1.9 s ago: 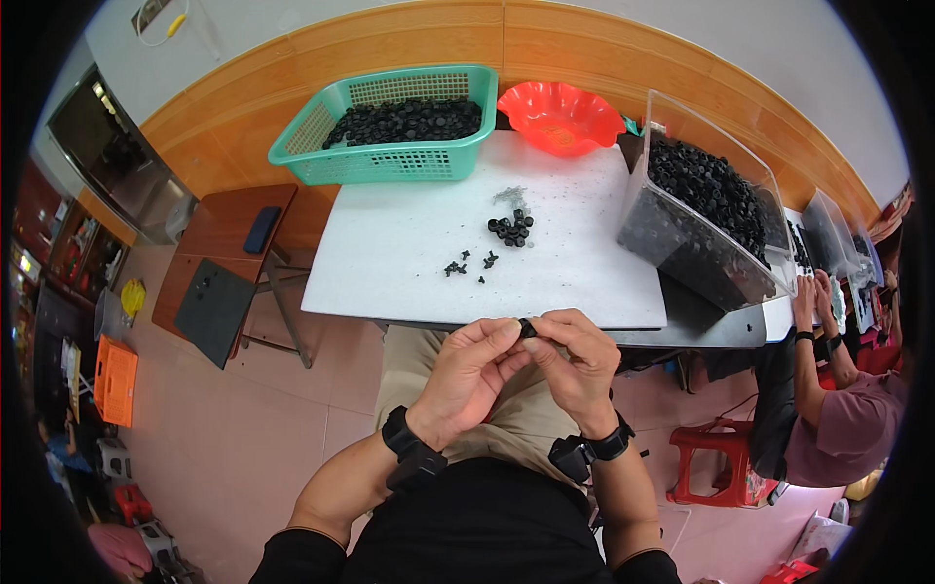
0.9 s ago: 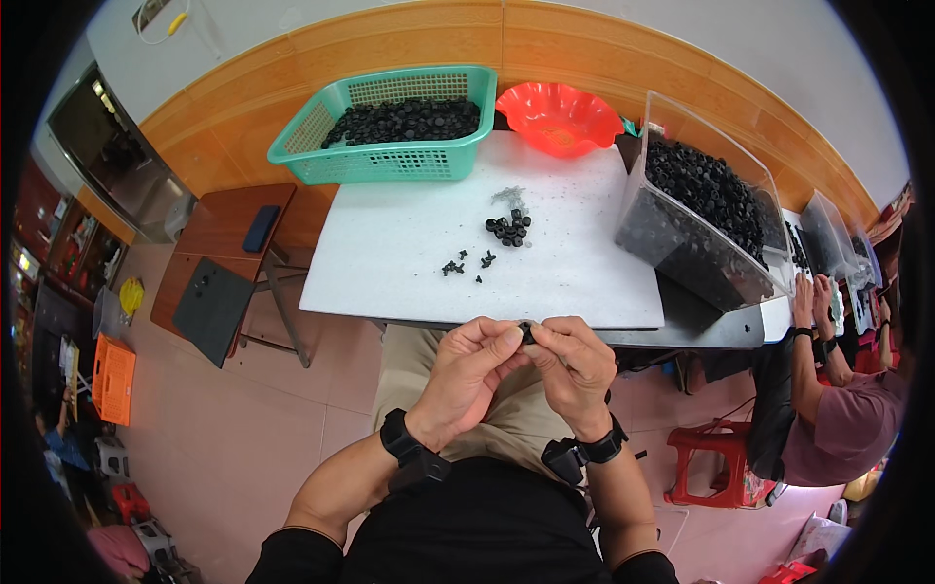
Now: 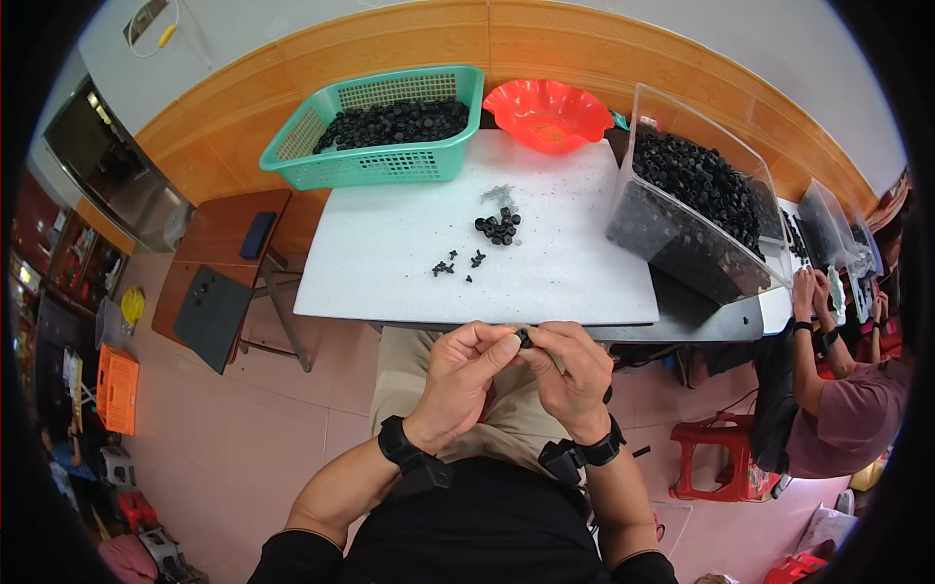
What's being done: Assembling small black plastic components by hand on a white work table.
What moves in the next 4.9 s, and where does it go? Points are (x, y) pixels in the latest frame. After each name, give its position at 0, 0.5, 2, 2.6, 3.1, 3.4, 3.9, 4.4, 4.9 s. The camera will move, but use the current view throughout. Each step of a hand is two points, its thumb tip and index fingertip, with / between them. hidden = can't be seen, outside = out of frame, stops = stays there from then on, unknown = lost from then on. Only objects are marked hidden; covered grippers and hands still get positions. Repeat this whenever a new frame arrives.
small black plastic cap assembly: (523, 339) (527, 359) hidden hidden hidden hidden hidden hidden hidden
small black plastic disc: hidden hidden hidden (521, 223) (542, 233) (514, 284) (498, 293) (490, 318) (495, 326)
left hand: (508, 343)/(513, 338) (516, 366)/(520, 364) (435, 350)/(434, 350) (468, 355)/(467, 353) (481, 329)/(478, 328) (491, 289)/(501, 288) (484, 295)/(497, 285) (481, 321)/(490, 313) (489, 335)/(488, 325)
right hand: (525, 347)/(534, 331) (525, 366)/(535, 355) (501, 162)/(504, 145) (529, 235)/(529, 223) (544, 243)/(538, 232) (516, 296)/(516, 277) (526, 253)/(521, 234) (534, 218)/(531, 205) (544, 225)/(545, 223)

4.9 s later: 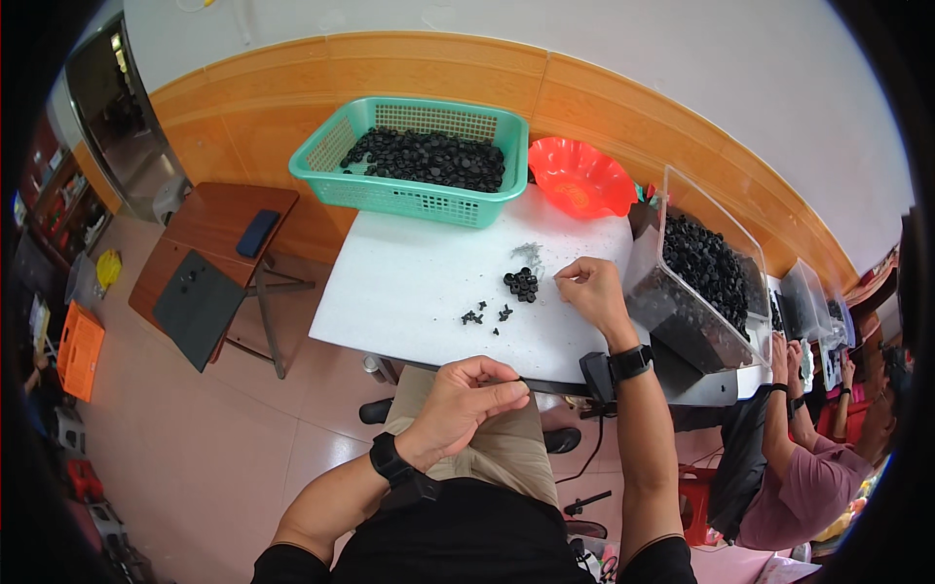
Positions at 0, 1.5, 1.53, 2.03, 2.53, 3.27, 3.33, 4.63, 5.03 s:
tiny metal spring: (555, 277) (548, 330) (549, 330) (549, 332) (547, 333) (551, 339) (552, 339) (547, 346) (545, 347)
left hand: (515, 387)/(515, 378) (547, 337)/(547, 330) (547, 337)/(547, 332) (544, 335)/(548, 334) (541, 339)/(543, 337) (546, 345)/(547, 340) (544, 346)/(546, 341) (544, 353)/(544, 346) (540, 355)/(541, 347)
right hand: (561, 284)/(562, 282) (556, 338)/(550, 328) (555, 339)/(550, 328) (552, 340)/(544, 324) (560, 329)/(552, 310) (556, 343)/(558, 327) (555, 345)/(555, 327) (553, 350)/(546, 337) (551, 348)/(542, 345)

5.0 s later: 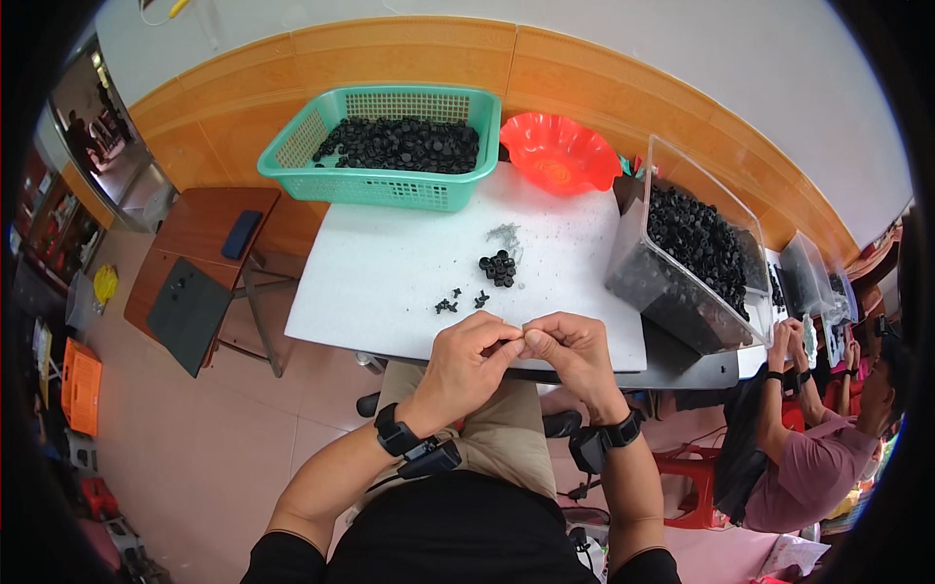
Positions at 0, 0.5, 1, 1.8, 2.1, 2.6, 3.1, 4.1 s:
right hand: (530, 335)/(521, 331) (530, 335)/(522, 348) (530, 340)/(524, 342) (544, 274)/(544, 273) (537, 262)/(536, 263) (527, 348)/(514, 328) (531, 360)/(517, 337) (529, 356)/(528, 344)

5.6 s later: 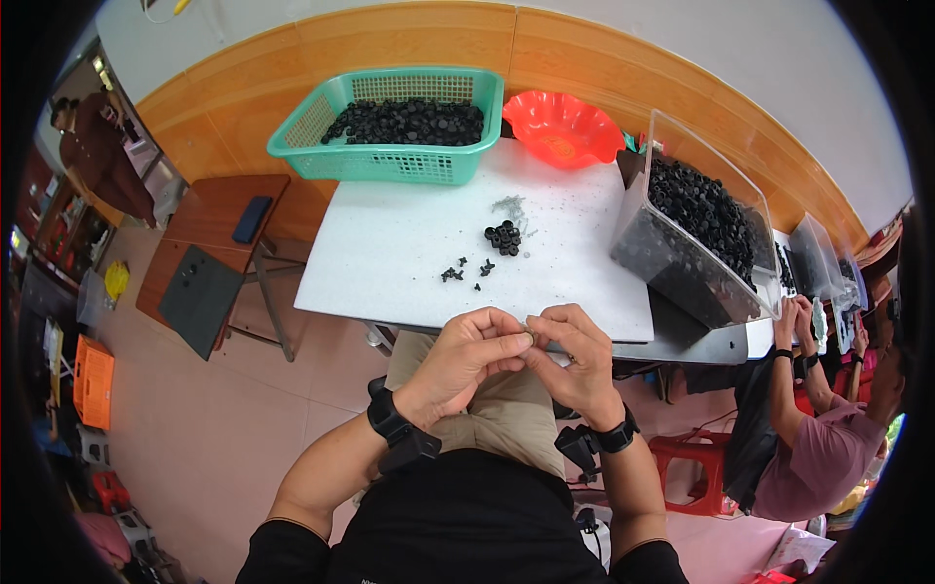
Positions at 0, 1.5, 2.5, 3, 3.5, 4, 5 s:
small black plastic disc: (527, 331) (529, 338) (558, 328) (563, 330) (568, 330) (568, 329) (557, 321)
round black plastic cap: hidden hidden (491, 234) (489, 234) (475, 236) (471, 251) (489, 291)
left hand: (522, 336)/(521, 331) (516, 333)/(524, 329) (485, 253)/(480, 235) (485, 243)/(490, 229) (475, 246)/(475, 231) (475, 265)/(472, 247) (478, 296)/(488, 282)
right hand: (526, 347)/(528, 319) (526, 349)/(536, 330) (554, 338)/(563, 324) (560, 339)/(567, 326) (565, 338)/(570, 325) (565, 337)/(569, 326) (556, 330)/(559, 315)

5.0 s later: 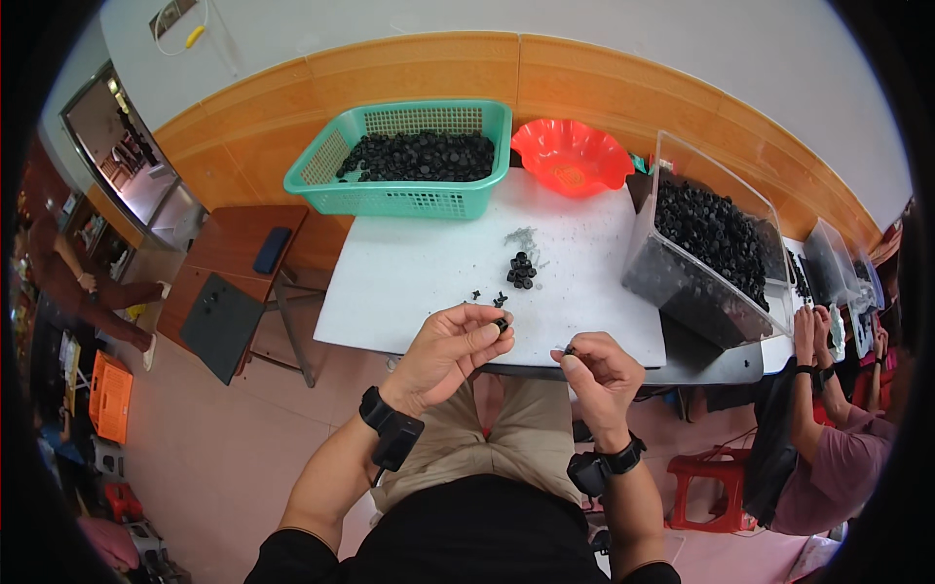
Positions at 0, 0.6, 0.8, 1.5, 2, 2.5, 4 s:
small black plastic disc: (568, 350) (538, 346) (538, 346) (530, 351) (522, 355) (519, 358) (525, 369)
round black plastic cap: (501, 324) (522, 346) (522, 347) (504, 344) (512, 349) (514, 355) (523, 368)
left hand: (490, 328)/(500, 315) (509, 351)/(517, 336) (508, 353)/(518, 339) (488, 345)/(497, 334) (493, 352)/(503, 342) (495, 357)/(507, 346) (508, 371)/(518, 358)
right hand: (567, 359)/(570, 345) (532, 358)/(540, 338) (534, 359)/(541, 340) (528, 362)/(534, 345) (521, 367)/(525, 346) (520, 370)/(524, 352) unknown

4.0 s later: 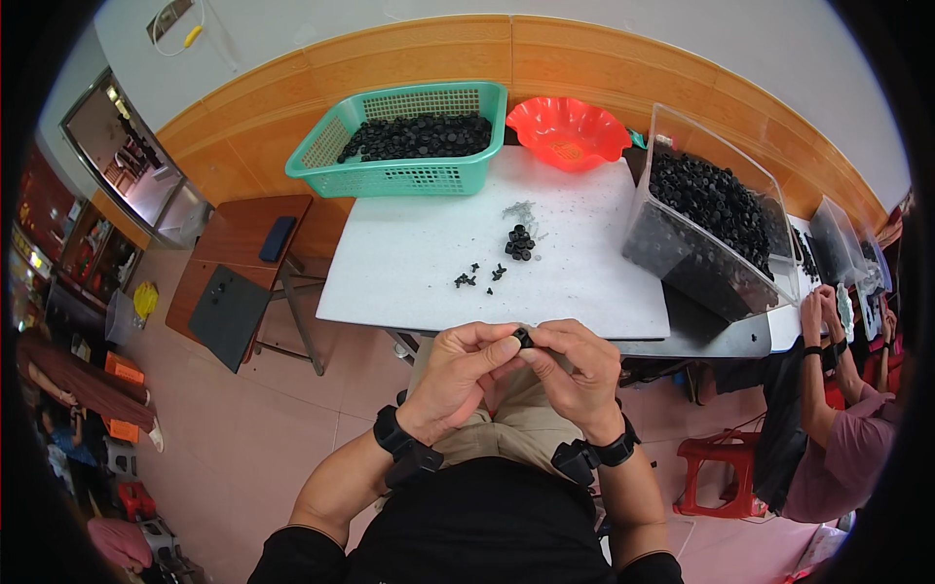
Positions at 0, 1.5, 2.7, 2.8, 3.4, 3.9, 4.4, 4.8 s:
small black plastic disc: (524, 339) (536, 352) (516, 345) (522, 315) (481, 113) hidden hidden hidden
round black plastic cap: (522, 337) (536, 352) (516, 345) (522, 315) (481, 113) hidden hidden hidden
left hand: (507, 340)/(517, 328) (522, 353)/(527, 350) (505, 353)/(503, 348) (500, 350)/(498, 346) (460, 335)/(461, 337) (471, 328)/(469, 328) (482, 338)/(479, 337) (488, 341)/(483, 339)

